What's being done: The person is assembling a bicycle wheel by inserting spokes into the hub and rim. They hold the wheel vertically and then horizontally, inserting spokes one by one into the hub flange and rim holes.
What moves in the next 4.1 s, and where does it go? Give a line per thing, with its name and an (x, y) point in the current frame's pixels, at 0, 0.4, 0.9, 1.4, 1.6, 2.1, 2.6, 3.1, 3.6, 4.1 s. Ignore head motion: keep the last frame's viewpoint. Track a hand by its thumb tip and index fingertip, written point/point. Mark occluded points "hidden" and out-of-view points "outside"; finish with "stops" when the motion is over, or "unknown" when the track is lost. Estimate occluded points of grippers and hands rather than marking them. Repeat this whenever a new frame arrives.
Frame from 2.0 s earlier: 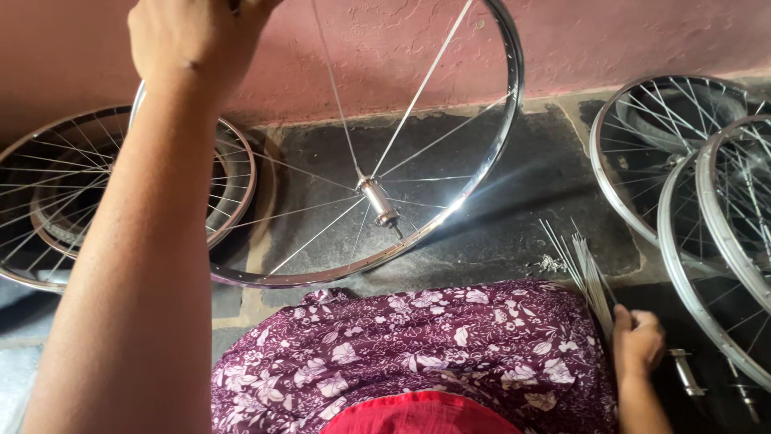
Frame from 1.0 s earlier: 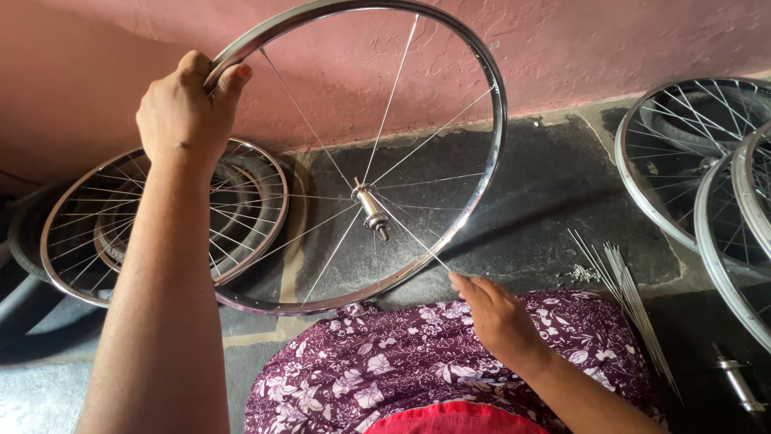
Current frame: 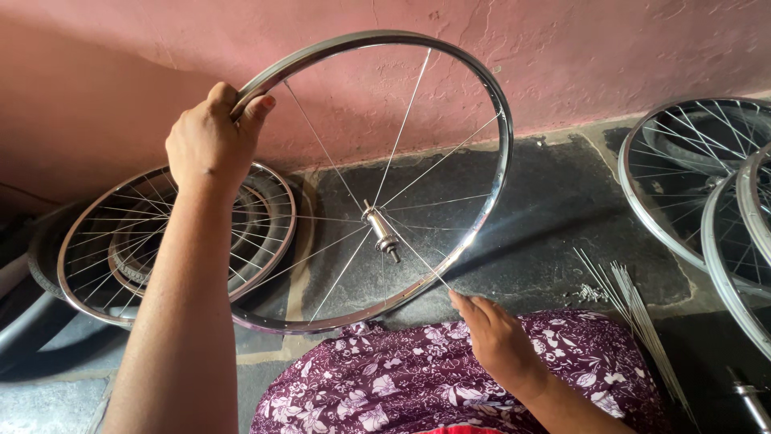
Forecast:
partly laced chrome bicycle wheel: (355, 190) (355, 191) (356, 191) (369, 192) (364, 187) (370, 190) (359, 193) (352, 195) (344, 198) (339, 200)
thin steel spoke: (417, 256) (416, 256) (416, 255) (386, 208) (383, 204) (390, 210) (381, 215) (375, 214) (366, 213) hidden
thin steel spoke: hidden hidden hidden hidden hidden hidden (658, 334) (656, 335) (482, 278) (406, 299)
left hand: (272, 99)/(235, 118) (270, 100)/(235, 121) (275, 101)/(238, 120) (285, 96)/(248, 114) (285, 95)/(248, 111) (290, 85)/(252, 98) (286, 95)/(244, 112) (275, 99)/(237, 117) (263, 102)/(227, 124) (257, 109)/(219, 132)
right hand: (468, 314)/(456, 290) (467, 314)/(454, 290) (467, 313)/(456, 292) (428, 239)/(436, 202) (541, 258)/(550, 234) (670, 375)/(678, 382) (673, 396)/(689, 393) (681, 391)/(692, 371) (533, 393)/(530, 390) (446, 371)/(440, 366)

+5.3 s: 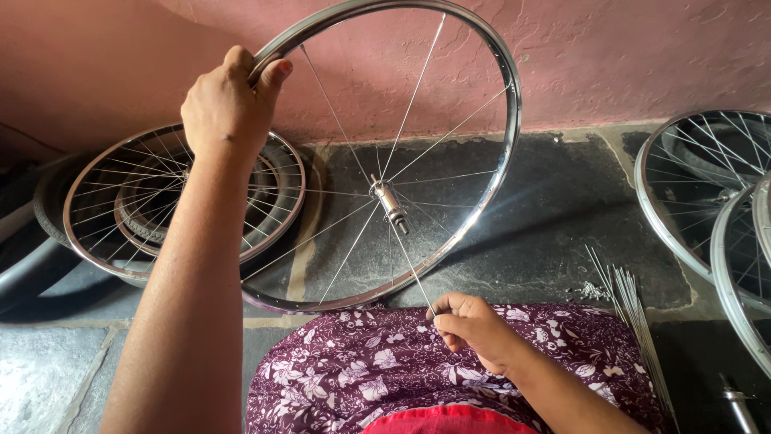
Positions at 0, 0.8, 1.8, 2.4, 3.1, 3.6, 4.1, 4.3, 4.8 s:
partly laced chrome bicycle wheel: (364, 164) (381, 154) (419, 160) (415, 159) (413, 158) (412, 159) (415, 158) (417, 159) (390, 156)
thin steel spoke: (411, 265) (371, 213) (411, 234) hidden hidden hidden hidden hidden hidden
thin steel spoke: hidden hidden (674, 330) (435, 299) (449, 278) (446, 279) (431, 226) (412, 196) hidden
left hand: (292, 63)/(250, 86) (322, 53)/(278, 69) (376, 43)/(332, 51) (366, 46)/(322, 58) (363, 46)/(318, 55) (361, 47)/(319, 56) (365, 46)/(321, 55) (367, 47)/(323, 55) (320, 45)/(286, 57)
right hand: (438, 323)/(432, 320) (609, 275)/(611, 261) (686, 365)/(700, 374) (500, 377)/(488, 363) (477, 346)/(466, 324) (477, 348)/(467, 326) (461, 281)/(460, 263) (469, 246)/(474, 213) (652, 333)/(668, 317)

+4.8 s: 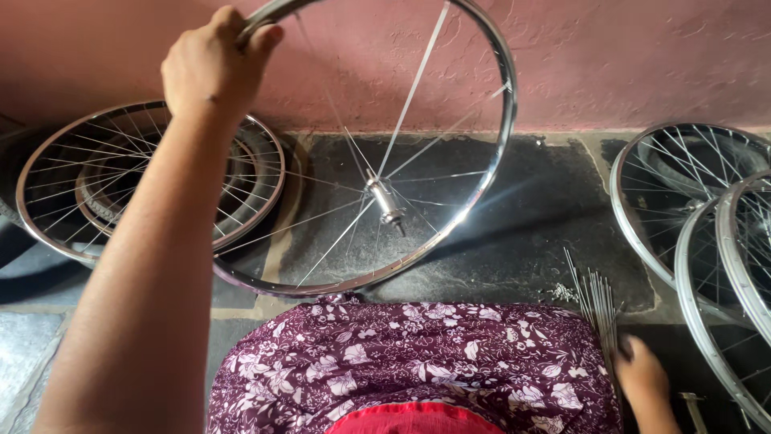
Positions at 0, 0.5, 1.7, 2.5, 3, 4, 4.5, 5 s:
partly laced chrome bicycle wheel: (352, 151) (323, 167) (331, 166) (348, 169) (353, 166) stops
thin steel spoke: hidden (624, 349) (581, 258) (392, 237) (389, 240) (388, 245) stops
left hand: (277, 29)/(241, 40) (210, 61)/(176, 79) (232, 66)/(197, 84) (270, 56)/(230, 73) (281, 56)/(242, 69) stops
right hand: (603, 335)/(620, 320) (611, 387)/(628, 388) (581, 314)/(596, 303) (424, 292)/(427, 285) (415, 297)/(420, 292) (406, 305)/(413, 301) stops

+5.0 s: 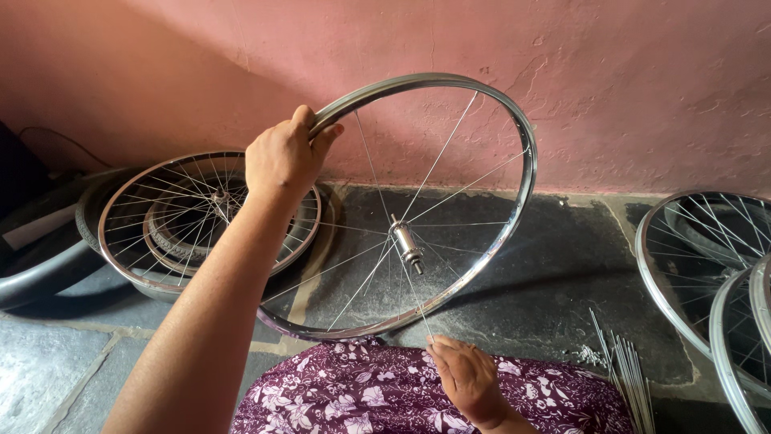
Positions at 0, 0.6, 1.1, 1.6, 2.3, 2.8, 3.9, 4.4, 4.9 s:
partly laced chrome bicycle wheel: (393, 217) (394, 216) (389, 213) (392, 207) (414, 200) (441, 251) (409, 185) (374, 219) (345, 205)
thin steel spoke: (414, 293) (402, 257) hidden hidden hidden hidden hidden hidden hidden
left hand: (342, 127)/(307, 136) (346, 128)/(313, 132) (339, 125)/(306, 130) (371, 107)/(340, 110) (323, 166)/(314, 133) (316, 217)/(319, 190) (363, 89)/(370, 82) (354, 97)/(347, 96) (346, 119)/(343, 104)
right hand: (430, 356)/(436, 350) (415, 296)/(413, 275) (433, 330)/(433, 318) (419, 314)/(446, 272) (422, 273)/(435, 255) (437, 281)/(452, 267) (545, 303)/(540, 300) (474, 266)/(475, 262) (406, 268)/(410, 263)

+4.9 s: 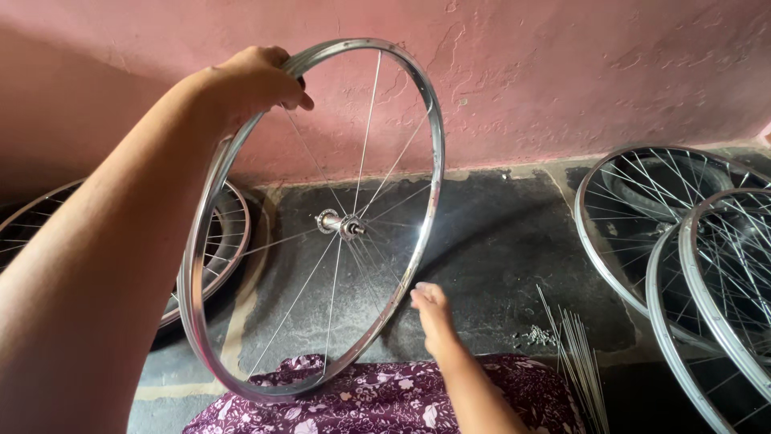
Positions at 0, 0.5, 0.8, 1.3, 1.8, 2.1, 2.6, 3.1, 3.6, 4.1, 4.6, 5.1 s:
partly laced chrome bicycle wheel: (323, 219) (326, 222) (319, 226) (324, 212) (354, 191) (329, 226) (301, 196) (255, 175) (312, 174) (308, 174) (309, 176) (298, 180)
left hand: (308, 106)/(300, 87) (302, 112)/(299, 96) (271, 130)/(278, 122) (269, 149)/(266, 138) (305, 274)/(285, 258) (280, 275)/(260, 259) (226, 229)/(209, 215) (145, 237)/(136, 205) (268, 340)/(234, 316) (230, 211)/(230, 174) (271, 325)/(232, 289) (245, 225)/(232, 185)
right hand: (406, 279)/(408, 271) (416, 274)/(419, 267) (410, 274)/(413, 267) (410, 269)/(411, 263) (413, 264)/(415, 258) (402, 274)/(406, 267) (405, 263)/(410, 255) (398, 270)/(405, 262) (401, 272)/(408, 263) stops

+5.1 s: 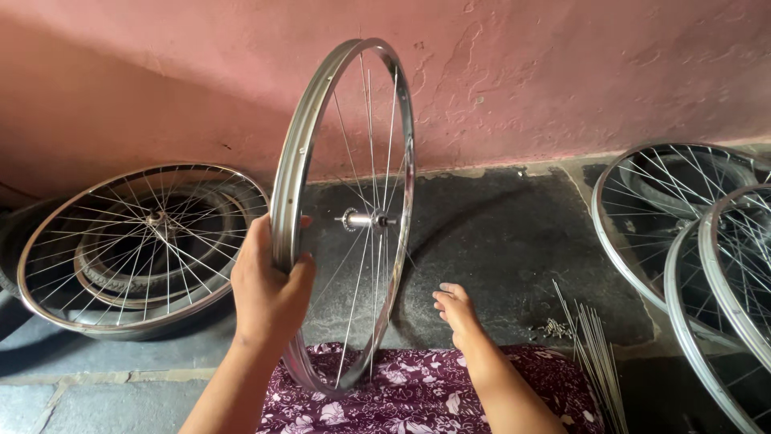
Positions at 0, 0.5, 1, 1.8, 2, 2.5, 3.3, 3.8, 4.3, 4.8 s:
partly laced chrome bicycle wheel: (347, 217) (346, 214) (342, 222) (355, 222) (364, 221) (361, 225) (374, 195) (381, 180) (411, 191) (433, 165)
left hand: (301, 259)/(291, 224) (305, 319)/(263, 279) (292, 252)/(284, 192) (300, 302)/(282, 234) (320, 315)/(296, 247) (320, 305)/(300, 244) (353, 121)/(356, 95) (368, 101)/(372, 79) (424, 82)/(394, 76) (438, 61)/(393, 68)
right hand: (432, 289)/(435, 279) (431, 289)/(435, 279) (433, 292)/(437, 283) (431, 292)/(434, 283) (431, 293)/(432, 284) (422, 293)/(419, 276) (600, 390)/(608, 376) (598, 378)/(605, 368) (621, 384)/(629, 376) (660, 383)/(670, 380)

